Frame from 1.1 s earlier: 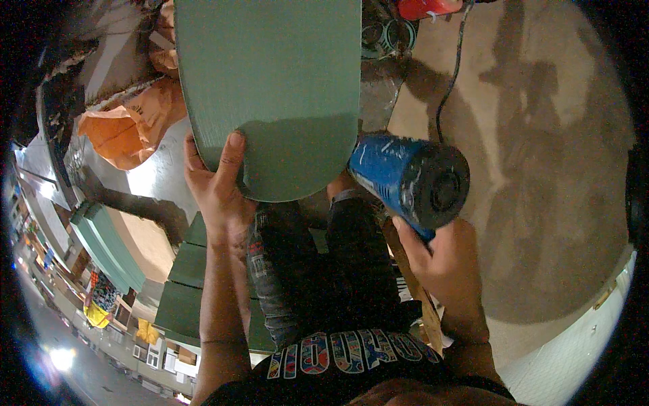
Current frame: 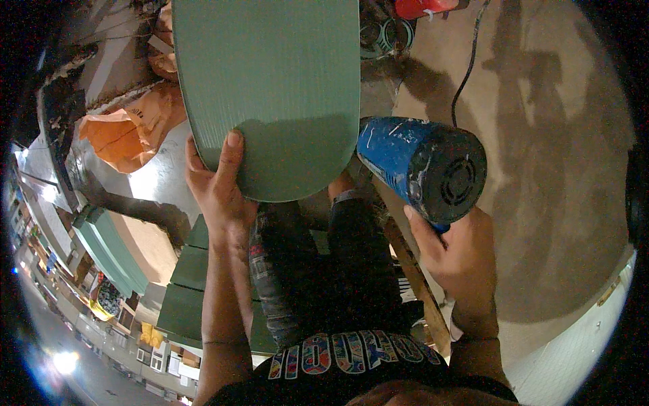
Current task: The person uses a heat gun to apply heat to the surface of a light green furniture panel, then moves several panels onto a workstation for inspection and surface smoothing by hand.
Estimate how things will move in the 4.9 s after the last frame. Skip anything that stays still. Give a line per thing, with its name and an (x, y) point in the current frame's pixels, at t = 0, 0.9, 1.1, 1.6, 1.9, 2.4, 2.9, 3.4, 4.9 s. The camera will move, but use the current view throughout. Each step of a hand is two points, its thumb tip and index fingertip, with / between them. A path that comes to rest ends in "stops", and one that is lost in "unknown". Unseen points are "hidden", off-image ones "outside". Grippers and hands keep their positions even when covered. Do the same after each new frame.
light green rounded panel: (268, 81) (258, 21) (251, 27) (227, 42) (225, 44) (231, 41) (225, 35) (229, 30) (219, 21)
blue heat gun: (421, 167) (489, 209) (452, 263) (413, 259) (414, 236) (414, 234) (403, 244) (417, 216) (413, 190)
left hand: (234, 129)/(217, 119) (209, 130)/(213, 115) (181, 127)/(203, 114) (227, 179)/(232, 176) (239, 180)/(243, 179) (239, 177)/(248, 180) (247, 174)/(248, 177) (243, 173)/(251, 181) (220, 175)/(229, 175)
right hand: (414, 213)/(424, 203) (505, 248)/(521, 236) (493, 258)/(510, 249) (463, 240)/(481, 232) (452, 243)/(469, 234) (445, 241)/(463, 232) (436, 244)/(455, 234) (429, 245)/(448, 235) (410, 216)/(434, 202)

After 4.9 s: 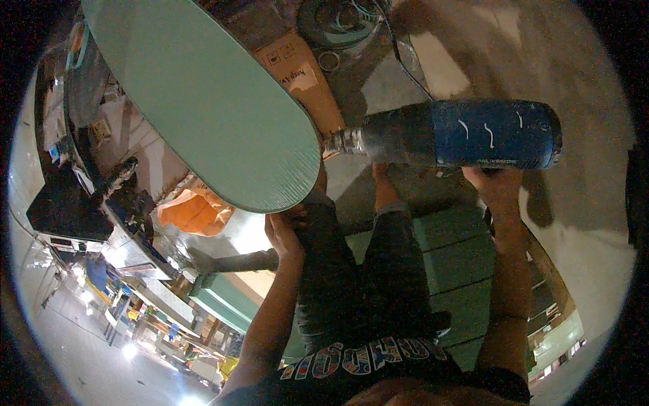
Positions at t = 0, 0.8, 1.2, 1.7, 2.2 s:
light green rounded panel: (203, 96) (233, 111) (233, 120) (236, 120) (238, 117)
blue heat gun: (451, 134) (376, 103) (393, 115) (401, 133) (408, 158)
left hand: (272, 205)/(286, 201) (239, 167)/(236, 153) (229, 162)/(227, 150) (231, 162)/(227, 151) (235, 160)/(231, 147)
right hand: (464, 164)/(480, 135) (391, 151)/(403, 141) (406, 167)/(408, 145) (404, 198)/(413, 177) (412, 220)/(417, 184)

